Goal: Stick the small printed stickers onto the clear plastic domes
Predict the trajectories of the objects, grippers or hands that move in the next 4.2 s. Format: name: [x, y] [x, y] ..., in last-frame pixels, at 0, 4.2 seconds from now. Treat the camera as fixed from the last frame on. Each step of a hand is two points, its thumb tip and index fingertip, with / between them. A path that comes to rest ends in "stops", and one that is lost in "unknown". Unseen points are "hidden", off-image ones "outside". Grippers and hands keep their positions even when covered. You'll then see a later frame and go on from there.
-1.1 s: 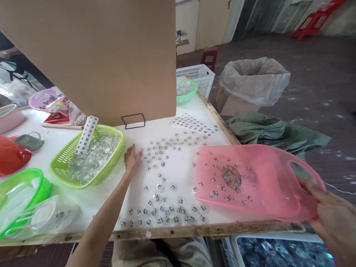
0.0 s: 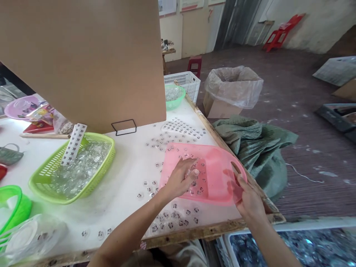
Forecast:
pink plastic dustpan scoop: [204, 174] [232, 167]
pile of stickered clear plastic domes: [175, 189] [163, 181]
left hand: [198, 171]/[202, 160] [164, 143]/[165, 139]
right hand: [235, 173]/[233, 167] [265, 165]/[265, 163]

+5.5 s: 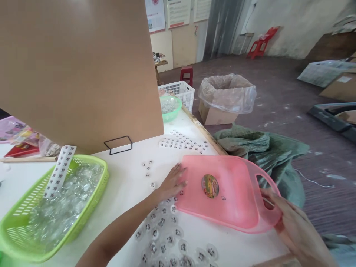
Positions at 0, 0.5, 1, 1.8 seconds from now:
pink plastic dustpan scoop: [227, 191] [251, 205] [281, 223] [215, 199]
pile of stickered clear plastic domes: [167, 226] [167, 229] [170, 231] [161, 242]
left hand: [189, 184]/[187, 169] [190, 174]/[189, 163] [194, 186]/[195, 172] [165, 180]/[168, 170]

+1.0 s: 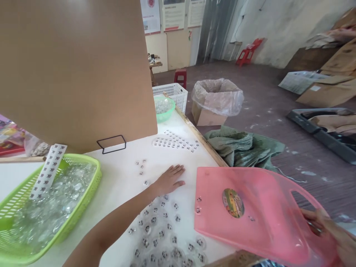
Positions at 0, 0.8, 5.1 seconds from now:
pink plastic dustpan scoop: [259, 212] [202, 194] [184, 186]
pile of stickered clear plastic domes: [161, 226] [154, 236] [149, 252]
left hand: [185, 182]/[186, 170] [158, 177]/[160, 168] outside/[99, 259]
right hand: [304, 217]/[302, 205] [232, 187]/[228, 184] unknown

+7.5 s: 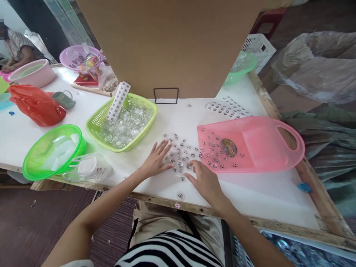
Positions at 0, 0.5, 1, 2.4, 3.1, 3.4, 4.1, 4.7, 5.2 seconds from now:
pink plastic dustpan scoop: [248, 145] [248, 145] [248, 145] [238, 146] [240, 143] [238, 144] [237, 145] [241, 145] [241, 147]
pile of stickered clear plastic domes: [186, 154] [186, 152] [186, 153] hidden hidden [191, 138] [189, 149] [202, 147] [196, 148]
left hand: [173, 168]/[171, 144] [149, 177]/[148, 154] [181, 185]/[180, 154] unknown
right hand: [185, 175]/[187, 169] [180, 174]/[178, 173] [253, 154]/[248, 152] [292, 142]/[289, 135] [295, 142]/[289, 136] [296, 141]/[290, 134] [300, 140]/[295, 133] [304, 138]/[296, 133] [301, 139]/[287, 145]

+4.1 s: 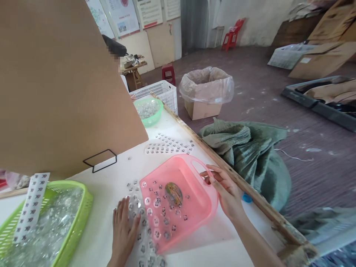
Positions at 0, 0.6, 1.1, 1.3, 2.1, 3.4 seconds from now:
pink plastic dustpan scoop: [179, 199] [180, 199] [183, 200] [188, 194] [188, 188] [188, 187]
pile of stickered clear plastic domes: [147, 219] [156, 215] [155, 213] [158, 214] [156, 213] [163, 218]
left hand: [136, 215]/[128, 198] [170, 207]/[165, 190] [127, 180]/[126, 170] [123, 179]/[121, 171] [143, 183]/[144, 171] [151, 196]/[156, 179]
right hand: [211, 177]/[207, 167] [210, 177]/[207, 169] [211, 177]/[209, 183] [217, 175]/[215, 181] stops

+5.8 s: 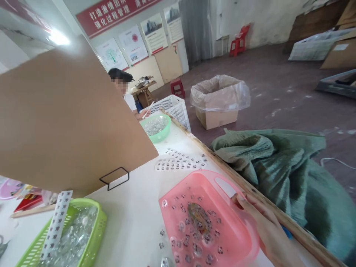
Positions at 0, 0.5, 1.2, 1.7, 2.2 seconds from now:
pile of stickered clear plastic domes: [189, 236] [187, 244] [186, 251] [187, 249] [189, 253]
right hand: [238, 191]/[243, 203] [236, 192]/[234, 204] [235, 194]/[235, 204] [231, 196]/[233, 206] [232, 195]/[233, 204]

